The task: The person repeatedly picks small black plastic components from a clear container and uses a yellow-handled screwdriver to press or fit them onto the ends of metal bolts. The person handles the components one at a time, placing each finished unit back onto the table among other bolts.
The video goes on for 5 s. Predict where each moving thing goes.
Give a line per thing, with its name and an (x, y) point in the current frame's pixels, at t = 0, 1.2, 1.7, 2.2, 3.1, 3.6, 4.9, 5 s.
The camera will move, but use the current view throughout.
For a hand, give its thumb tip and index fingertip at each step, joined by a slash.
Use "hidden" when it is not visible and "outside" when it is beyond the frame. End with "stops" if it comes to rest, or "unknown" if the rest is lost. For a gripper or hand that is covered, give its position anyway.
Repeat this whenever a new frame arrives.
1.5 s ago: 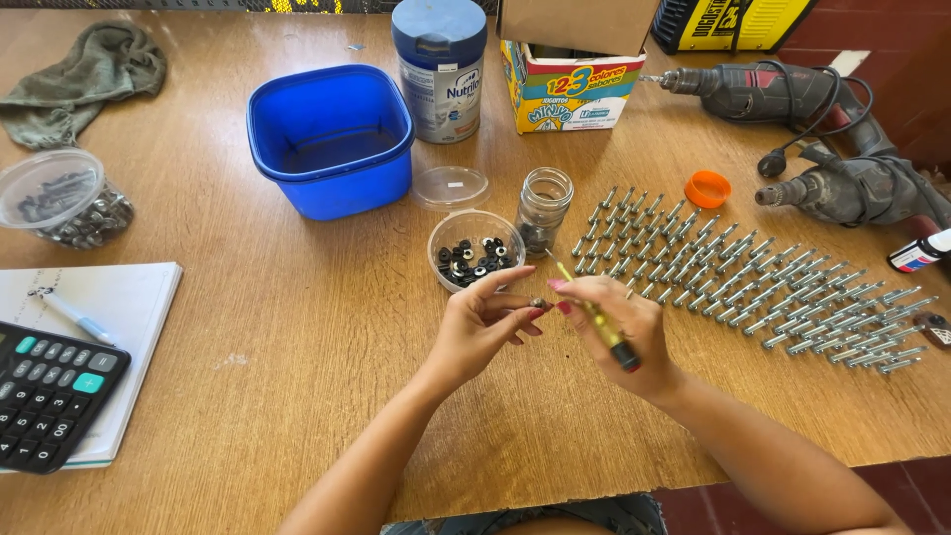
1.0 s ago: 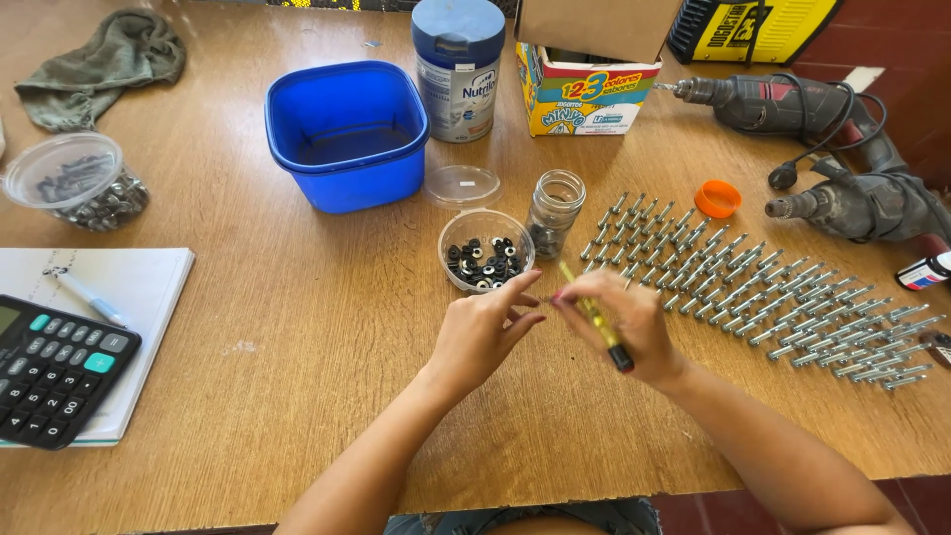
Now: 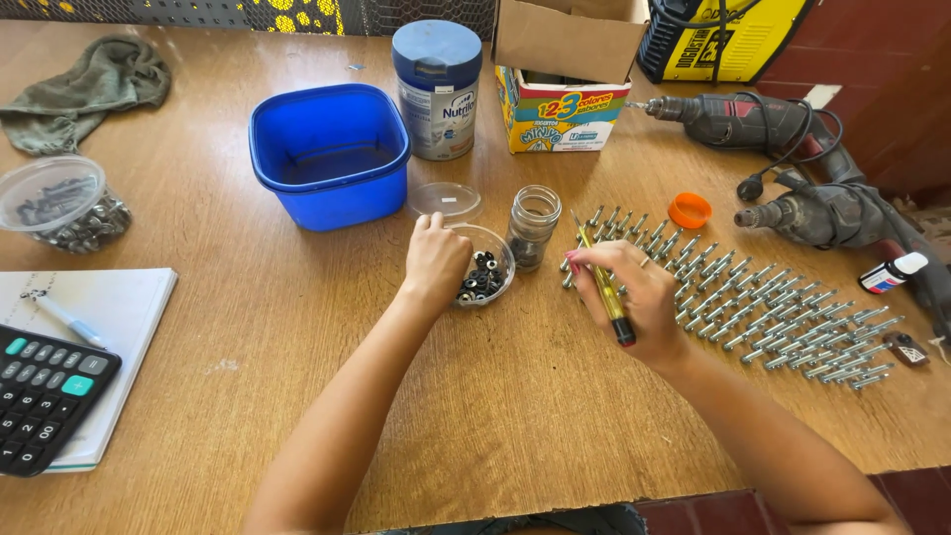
yellow-handled screwdriver: (606, 290) (589, 311) (605, 315) stops
small black washer component: hidden hidden (512, 281) (514, 299) (524, 313) stops
left hand: (458, 253)/(458, 255) (464, 256)/(464, 258) (508, 288)/(512, 272) (508, 305)/(517, 289) (520, 319)/(527, 303) (520, 319)/(527, 301) (522, 323)/(526, 304) (524, 326)/(528, 307)
right hand: (576, 268)/(569, 265) (562, 291)/(556, 289) (576, 304)/(576, 259) (562, 315)/(562, 302) (560, 315)/(556, 318) stops

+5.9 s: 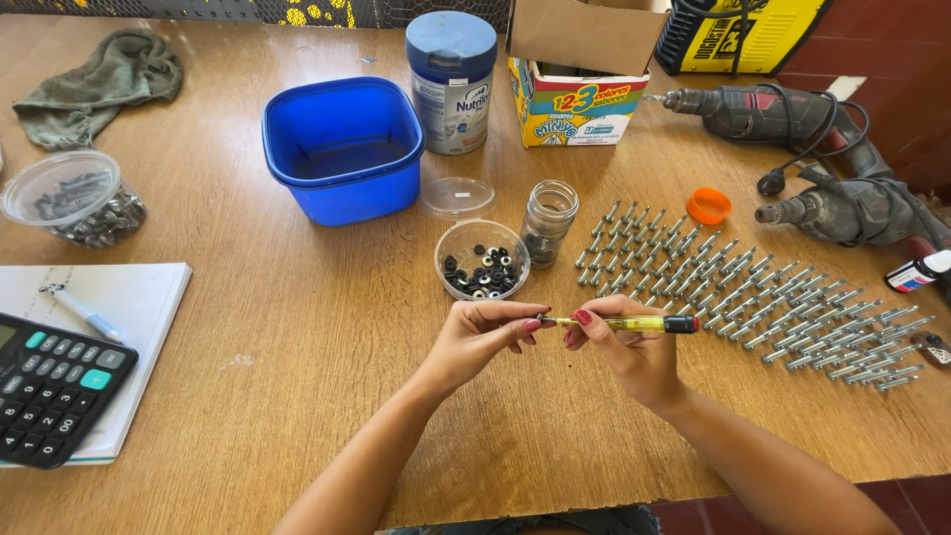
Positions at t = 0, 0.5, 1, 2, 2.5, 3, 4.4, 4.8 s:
yellow-handled screwdriver: (624, 322) (589, 360) (602, 267) hidden hidden (812, 474) (629, 322) (623, 313)
small black washer component: (542, 318) (541, 321) (567, 230) hidden hidden hidden hidden hidden
left hand: (536, 327)/(540, 307) (541, 329)/(541, 313) (465, 272)/(474, 266) (462, 263)/(461, 271) (461, 264)/(462, 272) (517, 273)/(525, 263) (532, 302)/(525, 283) (539, 309)/(538, 287)
right hand: (577, 314)/(570, 319) (550, 332)/(547, 328) (578, 239)/(571, 232) unknown

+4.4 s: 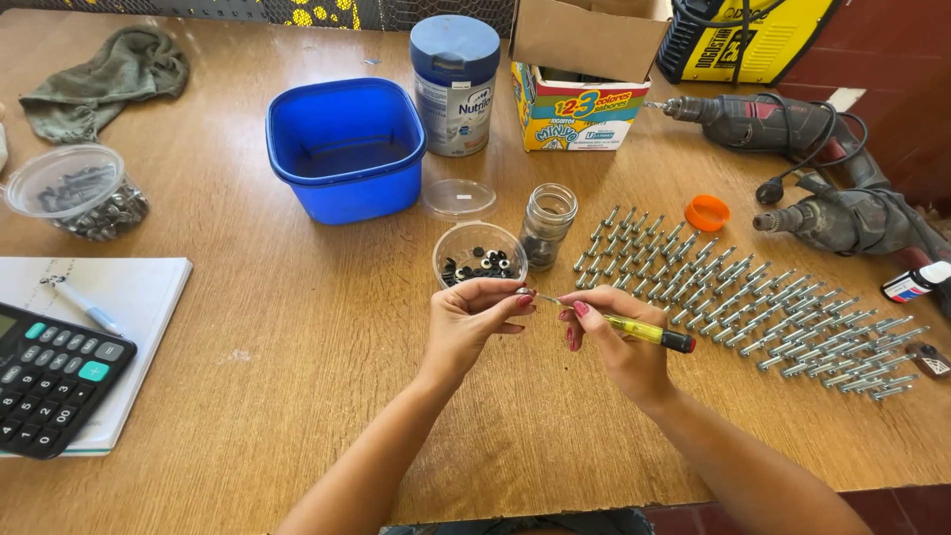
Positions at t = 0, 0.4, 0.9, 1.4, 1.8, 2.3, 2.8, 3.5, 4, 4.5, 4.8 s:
left hand: (528, 303)/(522, 283) (535, 309)/(535, 288) (542, 320)/(540, 293) (540, 318)/(537, 290) (540, 314)/(536, 286) (538, 313)/(536, 287) (543, 319)/(540, 292) stops

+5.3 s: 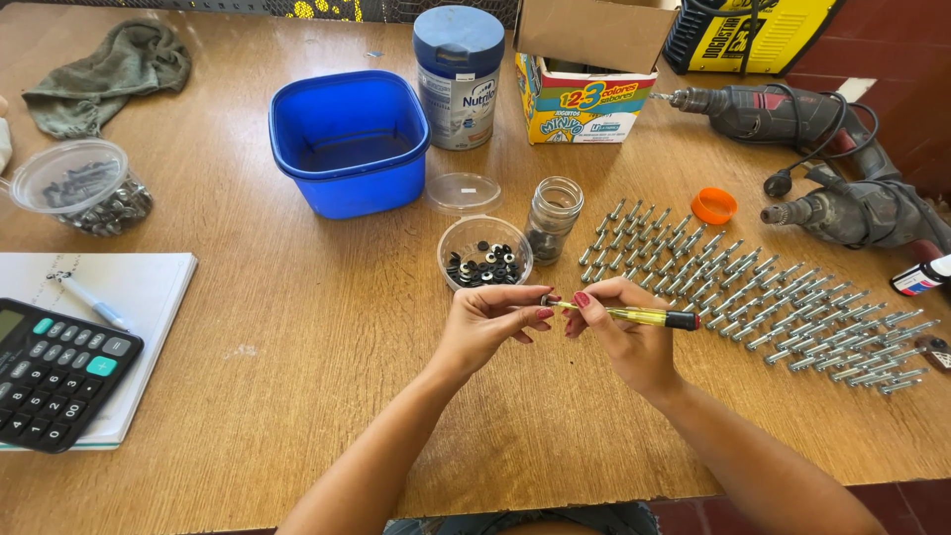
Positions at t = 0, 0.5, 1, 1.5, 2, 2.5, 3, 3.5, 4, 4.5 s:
yellow-handled screwdriver: (627, 314) (633, 317) (618, 333) (617, 311) (607, 218) (636, 295) (649, 315) (642, 303) (626, 319) (621, 315)
small black washer component: (545, 300) (549, 305) (533, 288) (565, 271) hidden hidden hidden hidden hidden hidden
left hand: (547, 314)/(545, 289) (551, 320)/(549, 293) (535, 298)/(537, 279) (539, 303)/(536, 286) (473, 271)/(474, 246) (480, 251)/(482, 257) (505, 268)/(499, 255) (519, 294)/(528, 279) (536, 307)/(542, 292) (540, 317)/(538, 294)
right hand: (576, 296)/(573, 305) (582, 299)/(575, 308) (577, 309)/(568, 296) (572, 281)/(575, 283) (577, 195)/(568, 197) (603, 267)/(598, 261) (622, 286)/(612, 255) (595, 307)/(579, 295) (577, 313)/(575, 307) (575, 309)/(569, 309)

